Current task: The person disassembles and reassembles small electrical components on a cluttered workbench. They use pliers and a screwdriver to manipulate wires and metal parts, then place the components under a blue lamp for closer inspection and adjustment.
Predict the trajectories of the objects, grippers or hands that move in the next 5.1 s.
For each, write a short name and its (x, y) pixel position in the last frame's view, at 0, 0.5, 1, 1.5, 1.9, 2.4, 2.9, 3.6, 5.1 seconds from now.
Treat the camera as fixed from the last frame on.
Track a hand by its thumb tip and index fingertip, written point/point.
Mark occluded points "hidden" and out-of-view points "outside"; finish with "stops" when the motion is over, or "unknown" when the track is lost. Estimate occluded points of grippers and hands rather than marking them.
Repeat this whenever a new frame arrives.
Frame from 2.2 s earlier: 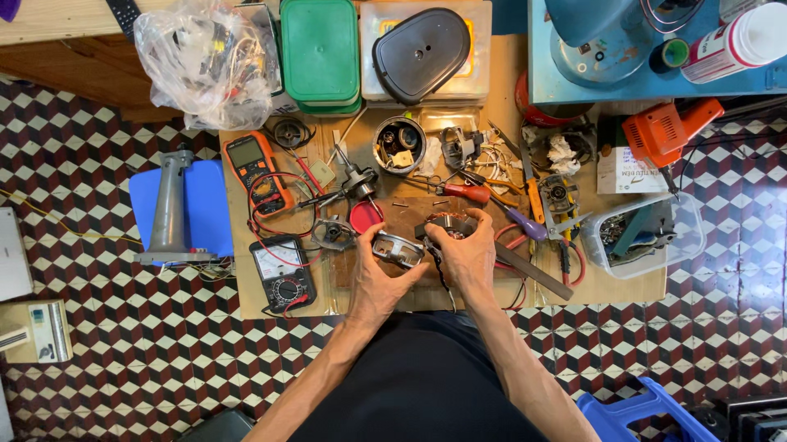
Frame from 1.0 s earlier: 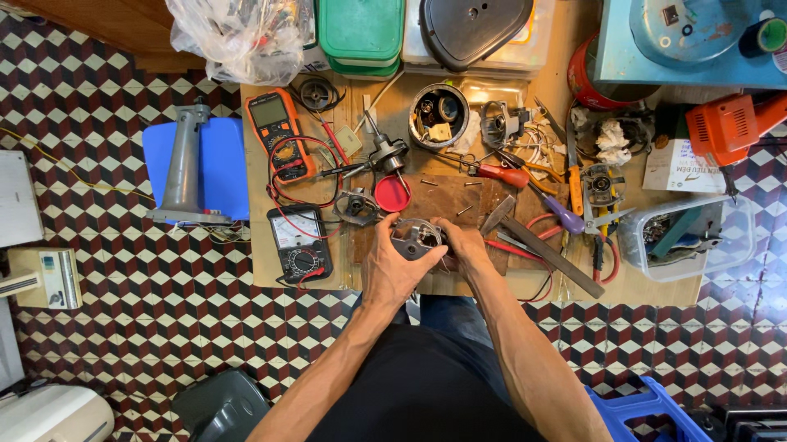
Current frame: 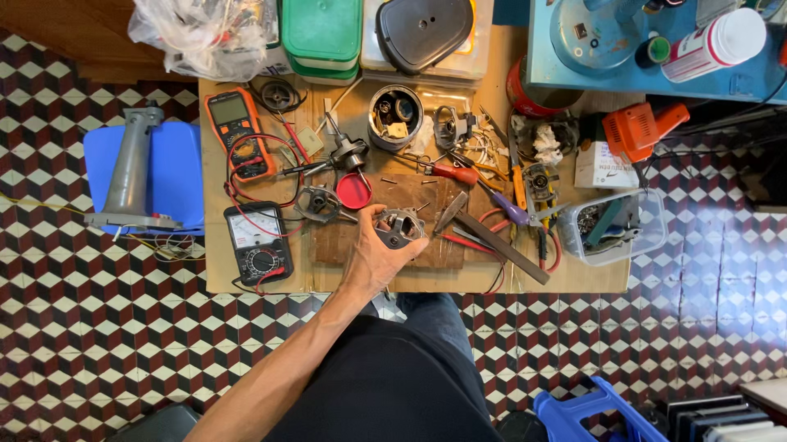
silver metal motor end cover: (398, 228) (414, 239) (431, 250) (432, 235) (425, 206) (423, 183) stops
left hand: (422, 244)/(380, 207) (446, 253)/(394, 218) (464, 261)/(407, 230) (410, 236)/(408, 216) (389, 214)/(396, 195) (385, 203)/(383, 186) (389, 192)/(386, 175) stops
right hand: (606, 341)/(590, 321) (691, 371)/(669, 339) (561, 250)/(546, 231) (461, 215)/(454, 210) (460, 192)/(454, 185) (454, 173)/(448, 167) (456, 157)/(450, 155) (453, 157)/(447, 155) (451, 163)/(445, 159)

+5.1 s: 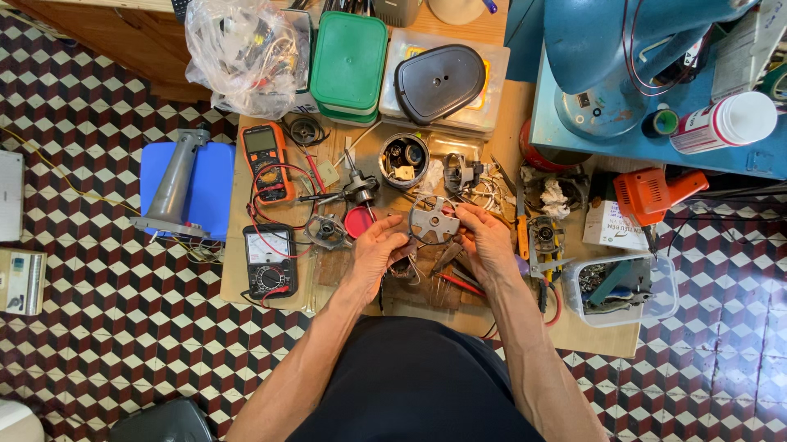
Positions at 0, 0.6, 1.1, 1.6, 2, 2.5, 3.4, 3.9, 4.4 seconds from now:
right hand: (462, 211)/(458, 206) (461, 211)/(456, 208) (460, 211)/(454, 209) (460, 212)/(454, 208) (460, 212)/(455, 209) (457, 214)/(451, 206) (453, 217)/(445, 209) stops

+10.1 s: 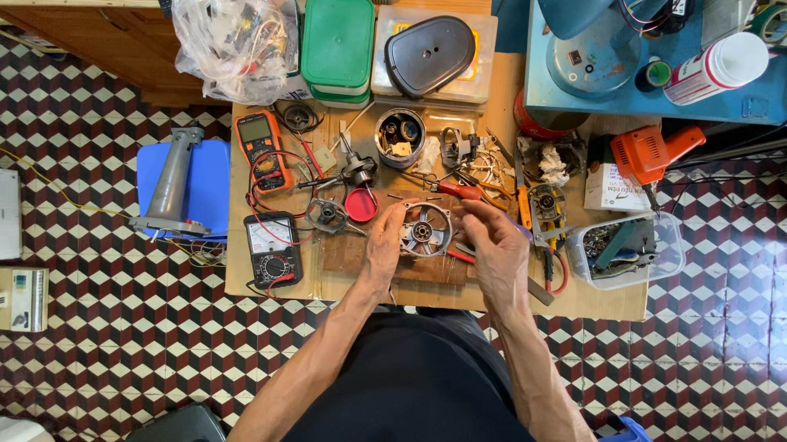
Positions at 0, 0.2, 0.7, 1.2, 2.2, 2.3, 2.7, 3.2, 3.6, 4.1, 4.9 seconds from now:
silver metal motor end cover: (424, 231) (426, 237) (395, 235) (325, 217) (370, 198) (373, 201) (370, 205) (354, 199) (349, 196) (335, 167) (357, 200)
hammer with dark handle: (534, 289) (534, 289) hidden hidden hidden hidden hidden hidden hidden hidden (463, 248)
left hand: (399, 207)/(417, 202) (401, 212)/(420, 210) (373, 206)/(390, 202) (311, 190)/(322, 193) (355, 174)/(358, 174) (358, 178)/(361, 178) (355, 186)/(358, 186) (339, 179)/(344, 181) (334, 176)/(339, 177) (315, 146)/(321, 150) (341, 177)/(342, 177)
right hand: (466, 219)/(460, 203) (468, 227)/(468, 213) (445, 189)/(440, 180) (427, 38)/(439, 34) outside outside outside outside outside (501, 132)/(505, 125) (474, 300)/(487, 285)

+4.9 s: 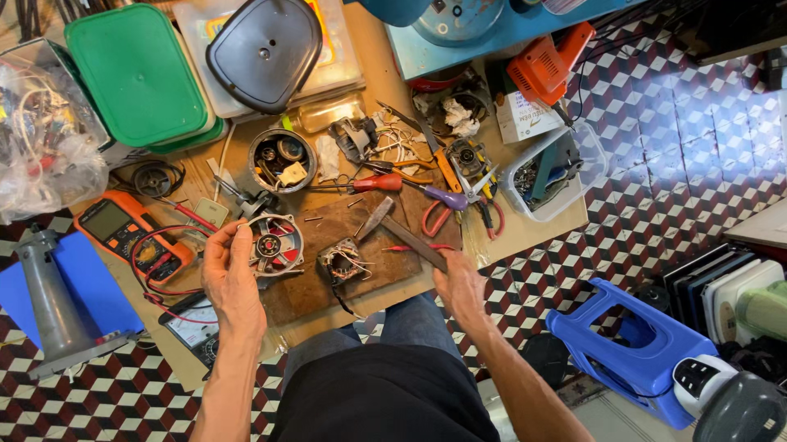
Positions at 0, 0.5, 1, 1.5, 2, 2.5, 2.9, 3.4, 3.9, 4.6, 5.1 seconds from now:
silver metal motor end cover: (272, 246) (302, 256) (337, 267) (351, 294) (357, 286) (359, 271) (348, 252) (363, 160) (381, 130) (378, 124) (373, 120)
hammer with dark handle: (406, 237) (479, 235) (554, 174) (540, 131) stops
slim metal file: (401, 118) (401, 118) (401, 118) (401, 118) (401, 118) (401, 118) (388, 132) (437, 156) (480, 160) (404, 89) (406, 85)
left hand: (240, 232)/(243, 227) (270, 241)/(270, 234) (305, 261)/(301, 251) (322, 291)/(316, 280) (332, 278)/(328, 268) (335, 259)/(335, 249) (329, 234)/(330, 224) (356, 129)/(354, 125) (376, 108)/(378, 103) (380, 96)/(374, 82) (343, 84)/(362, 83)
right hand: (436, 269)/(442, 250) (492, 269)/(506, 254) (574, 211)/(589, 189) (456, 223)/(459, 215) (473, 210)/(477, 208) (409, 168)/(409, 160) (394, 143)/(399, 133) (451, 159)/(452, 152) (501, 200)/(490, 180) (399, 116)/(397, 133) (404, 110)/(397, 122)

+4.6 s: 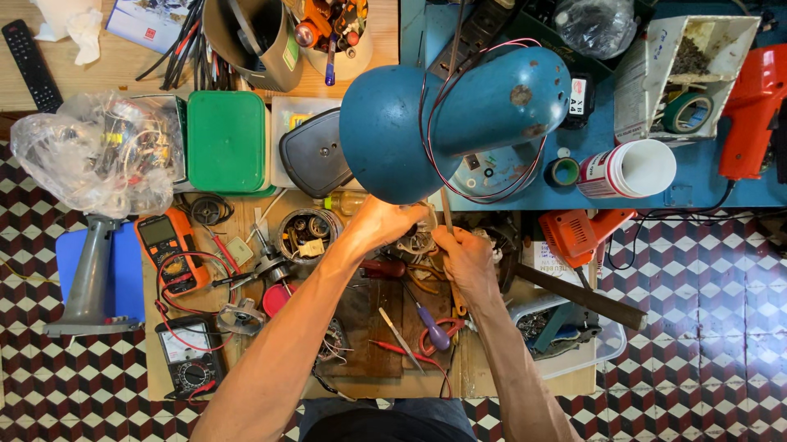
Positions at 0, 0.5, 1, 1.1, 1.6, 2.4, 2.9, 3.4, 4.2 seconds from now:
silver metal motor end cover: (417, 231) (414, 226) (409, 215) (406, 215) (409, 214) (403, 208) stops
slim metal file: (446, 211) (449, 209) (435, 217) (433, 217) (435, 207) (428, 199) (432, 196) (436, 193) (433, 204)
left hand: (425, 209)/(426, 194) (397, 193)/(417, 190) (383, 183)/(402, 190) (382, 186)/(401, 193) (410, 188)/(408, 181) (408, 188)/(404, 190) (410, 181)/(407, 186) (412, 189)/(407, 187) (407, 193)/(398, 188)
right hand: (437, 230)/(432, 241) (443, 227)/(435, 232) (443, 237)/(445, 222) (440, 237)/(443, 224) (439, 234)/(444, 223) (433, 226)/(434, 224) (436, 222)/(435, 225) (434, 222)/(437, 226) (428, 224)/(440, 232)

